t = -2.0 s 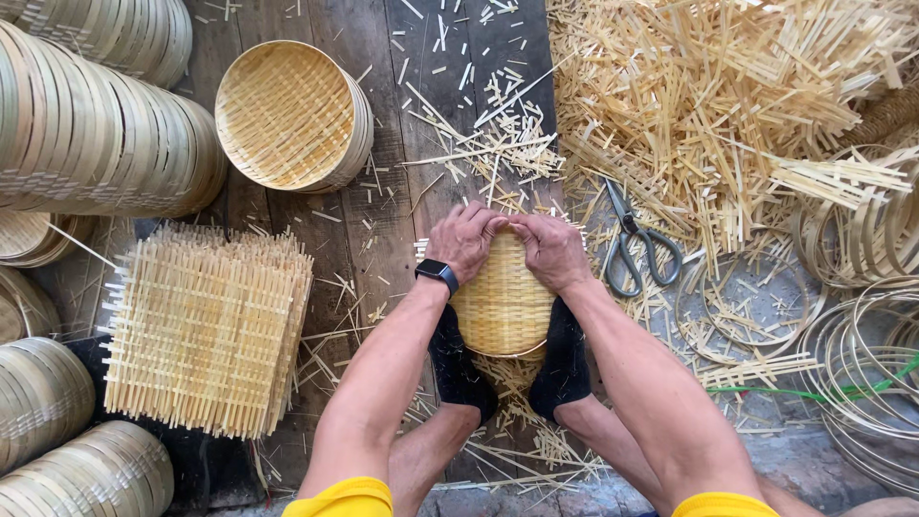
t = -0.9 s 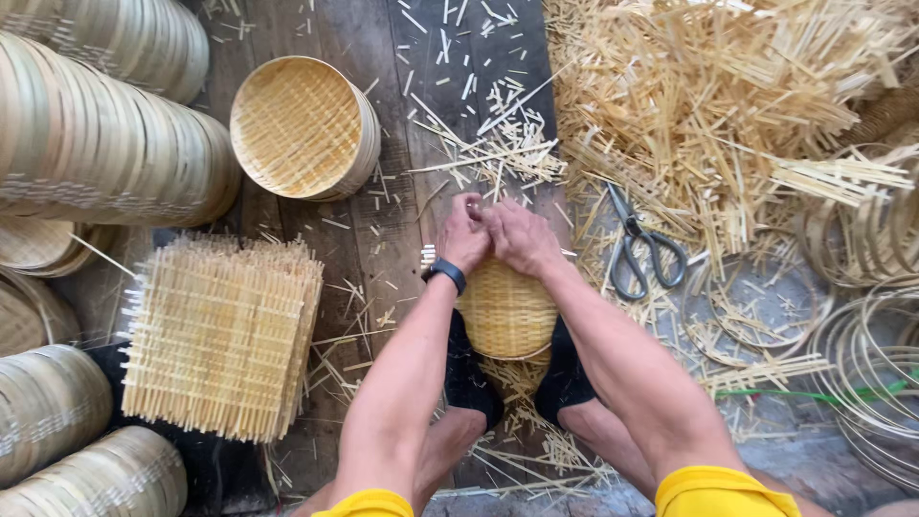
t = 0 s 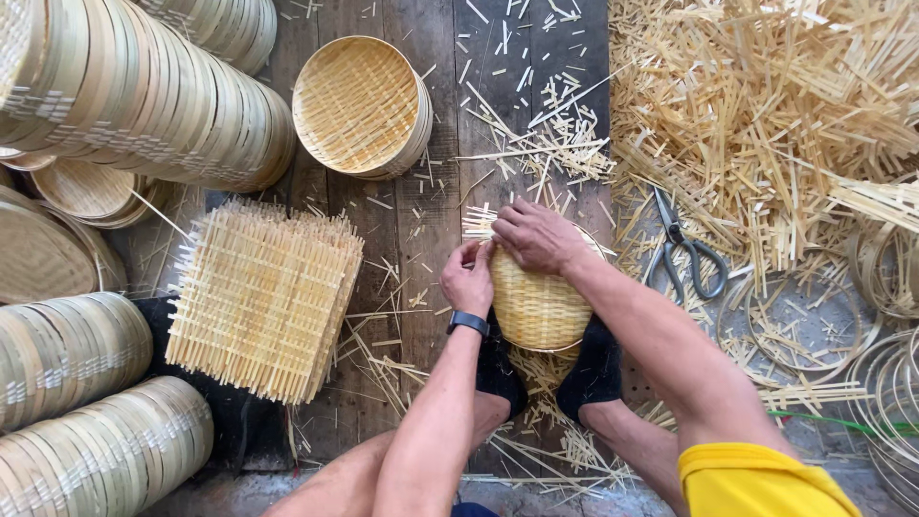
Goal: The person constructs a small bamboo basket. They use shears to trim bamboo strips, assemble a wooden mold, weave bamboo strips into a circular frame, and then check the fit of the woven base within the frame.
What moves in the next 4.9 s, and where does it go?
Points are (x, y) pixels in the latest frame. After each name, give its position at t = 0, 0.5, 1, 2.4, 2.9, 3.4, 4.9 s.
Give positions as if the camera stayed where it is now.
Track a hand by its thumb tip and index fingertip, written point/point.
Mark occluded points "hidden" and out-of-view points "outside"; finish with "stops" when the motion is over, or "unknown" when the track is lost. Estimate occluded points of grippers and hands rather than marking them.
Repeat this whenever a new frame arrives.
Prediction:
round wooden mold: hidden hidden hidden (533, 293) (538, 295) (542, 291) (555, 291)
metal shears: (676, 236) (676, 236) (676, 236) (673, 271) (667, 322) (639, 306) (651, 280)
left hand: (486, 249)/(475, 250) (480, 256)/(472, 271) (483, 257)/(484, 268) (559, 302)/(497, 252) (555, 322)/(543, 252) (565, 315)/(530, 249) (583, 307)/(546, 251)
right hand: (498, 241)/(506, 231) (481, 242)/(505, 237) (492, 239)/(505, 239) (654, 317)/(680, 290) (638, 343)/(653, 355) (610, 315)/(619, 332) (658, 279)/(671, 278)

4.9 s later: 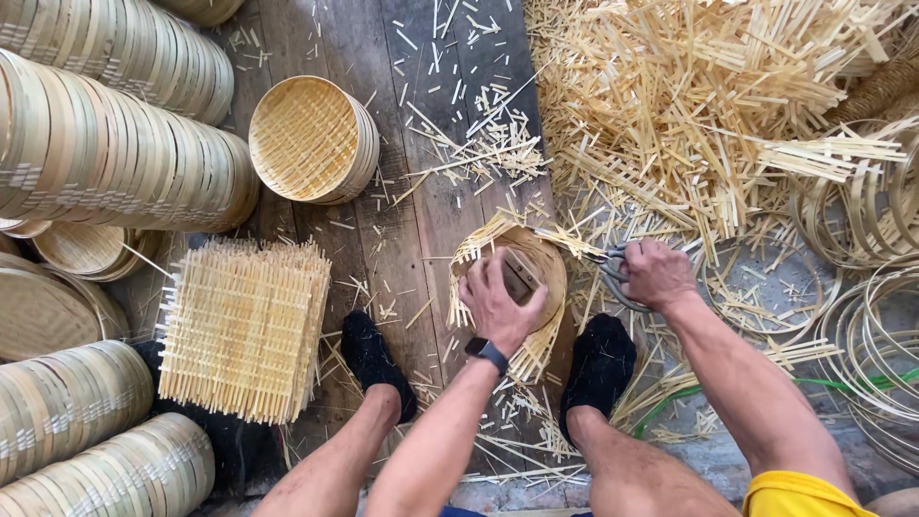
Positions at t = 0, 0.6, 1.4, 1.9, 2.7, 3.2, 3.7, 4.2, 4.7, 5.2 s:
metal shears: (609, 260) (596, 253) (597, 254) (583, 256) (579, 250) (571, 248) (576, 253) (580, 262) (582, 259) (670, 247)
left hand: (543, 295)/(499, 246) (545, 297)/(523, 244) (529, 314)/(522, 255) (539, 298)/(481, 248) (525, 323)/(518, 248) (549, 305)/(501, 255) (538, 320)/(520, 261) (528, 336)/(535, 285) (515, 339)/(540, 295) (538, 288)/(493, 245)
right hand: (625, 259)/(639, 256) (617, 260)/(635, 250) (623, 256)/(632, 250) (598, 255)/(619, 249) (605, 257)/(613, 236) (609, 250)/(613, 245) (607, 249)/(611, 241) (605, 255)/(620, 250) (591, 274)/(612, 248) (660, 270)/(675, 283)

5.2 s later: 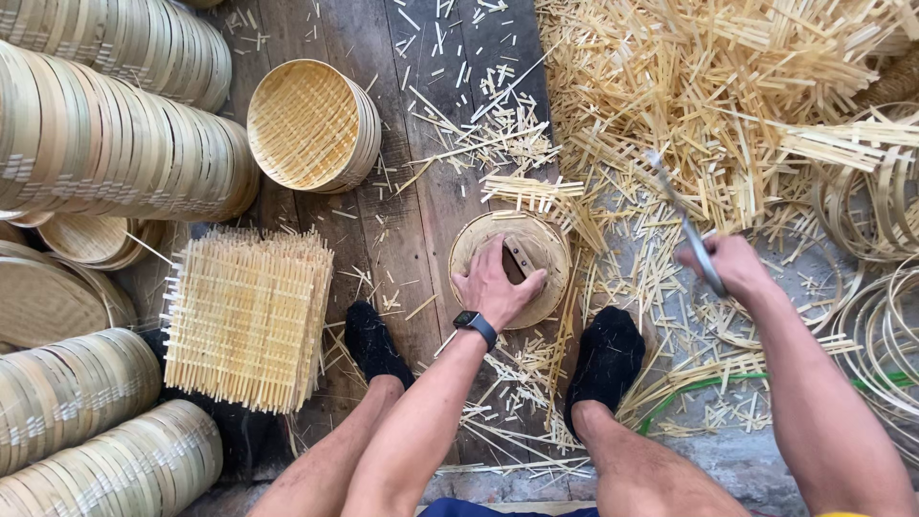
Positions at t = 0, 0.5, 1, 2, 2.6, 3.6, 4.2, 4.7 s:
round woven bamboo basket: (510, 269) (513, 278) (518, 285) (523, 300) (526, 300) (521, 278) (501, 252) (519, 234)
round wooden mold: (511, 267) (515, 277) (517, 285) (520, 300) (523, 299) (518, 277) (524, 257) (531, 249)
metal shears: (689, 231) (700, 166) (638, 215) stops
left hand: (545, 277)/(499, 233) (553, 291)/(493, 239) (515, 230)/(507, 225) (474, 278)/(466, 273) (478, 315)/(477, 319) (515, 330)/(521, 330) (489, 276)/(481, 254) (494, 248)/(489, 229)
right hand: (677, 256)/(694, 269) (698, 187)/(736, 197) (600, 264)/(613, 248) (577, 299)/(583, 295) (578, 297)/(583, 294) (564, 302)/(569, 313) (516, 296)/(549, 245) (518, 276)/(526, 260)

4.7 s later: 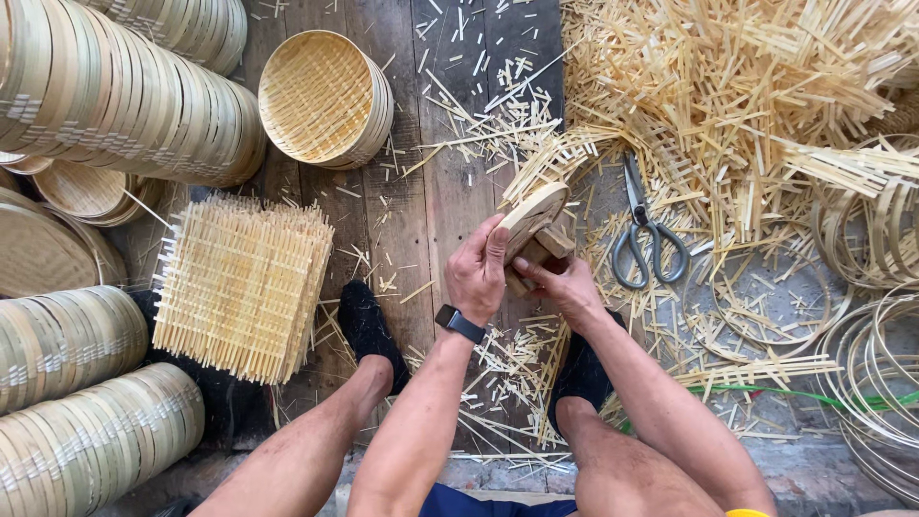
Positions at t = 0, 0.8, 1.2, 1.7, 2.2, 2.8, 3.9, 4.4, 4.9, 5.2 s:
round woven bamboo basket: (527, 224) (528, 221) (499, 221) (421, 228) (455, 252) (509, 271) (514, 266) (507, 268) (340, 109) (302, 88)
round wooden mold: (537, 240) (538, 235) (544, 260) (520, 270) (530, 287) hidden hidden hidden (489, 271) (489, 271)
left hand: (504, 233)/(498, 215) (494, 211)/(497, 197) (461, 204)/(458, 192) (339, 202)/(365, 204) (379, 211)/(407, 212) (446, 250)/(441, 240) (448, 272)/(447, 267) (526, 347)/(536, 312) (353, 185)/(367, 171) (329, 149)/(337, 136)
right hand: (521, 266)/(529, 252) (520, 257)/(527, 248) (558, 276)/(546, 265) (563, 271)/(533, 273) (556, 287)/(564, 265) (570, 281)/(576, 270) (560, 316)/(563, 312) (578, 319)/(576, 321) (572, 321)/(574, 320) (571, 322)/(574, 321)

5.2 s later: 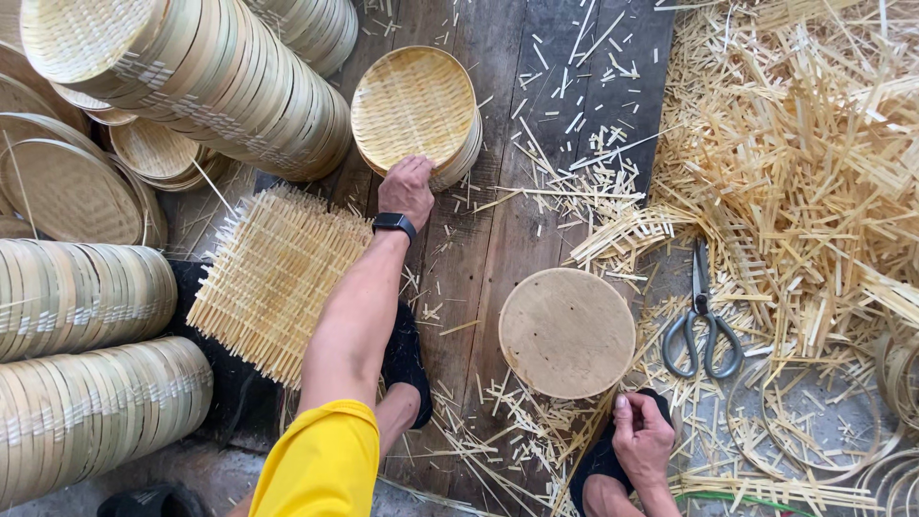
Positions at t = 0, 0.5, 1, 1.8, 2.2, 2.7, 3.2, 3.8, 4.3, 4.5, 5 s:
round woven bamboo basket: (414, 111) (416, 112) (423, 128) stops
square woven bamboo mat: (280, 287) (280, 287) (282, 281) (408, 267) (556, 328) (552, 321) stops
left hand: (419, 172)/(430, 161) (420, 178)/(432, 167) (378, 294)/(323, 232) (414, 309)/(417, 308) (557, 405)/(559, 370) (489, 315)/(483, 300) (543, 360)/(559, 309) (553, 381)/(570, 336) stops
right hand: (620, 399)/(622, 398) (620, 396)/(622, 395) (612, 392)/(611, 392) (633, 365)/(617, 361) (616, 347)/(621, 336) (611, 345)/(621, 337) (611, 344)/(626, 336) (632, 341)/(633, 335) (641, 336)/(627, 327) stops

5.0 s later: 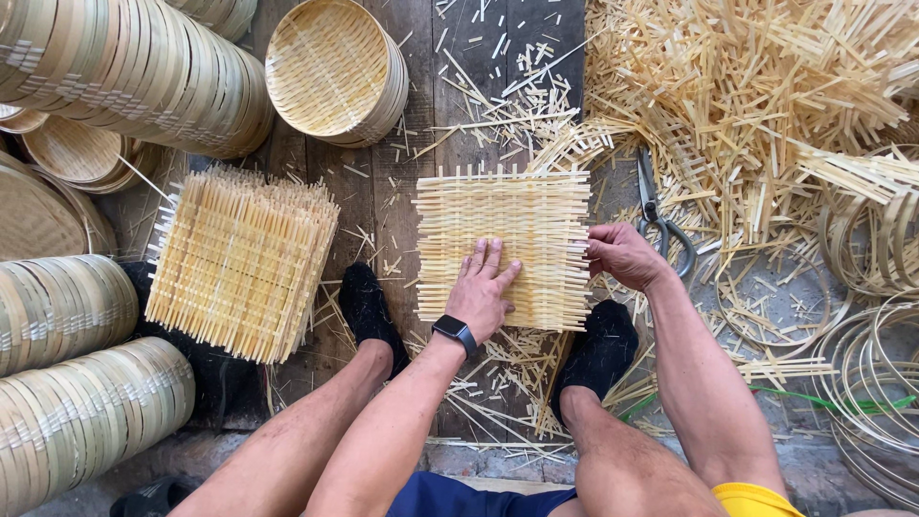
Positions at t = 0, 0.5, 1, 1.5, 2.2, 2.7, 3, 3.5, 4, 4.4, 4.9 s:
square woven bamboo mat: (503, 248) (503, 249) (503, 250) (503, 249) (514, 240) (524, 271) stops
thin bamboo hoop strip: (768, 293) (768, 293) (768, 293) (768, 293) (790, 308) (805, 347) (721, 318) outside (611, 510) (604, 454) (541, 375)
left hand: (510, 307)/(520, 262) (510, 308)/(521, 262) (510, 308)/(520, 262) (508, 306)/(520, 263) (525, 298)/(531, 252) (610, 280)/(610, 265) (579, 280)/(609, 251) (526, 318)/(550, 383) (500, 283)/(504, 344) (504, 273)/(519, 320) (451, 243)/(463, 269)
right hand: (581, 242)/(571, 245) (575, 244)/(567, 244) (576, 242)/(573, 244) (576, 245)/(574, 243) (716, 344)/(734, 338) outside/(918, 414) (816, 391)/(905, 352) (547, 411)/(535, 389) (527, 357)/(536, 350) (533, 324)/(564, 310) (671, 249)/(630, 263)

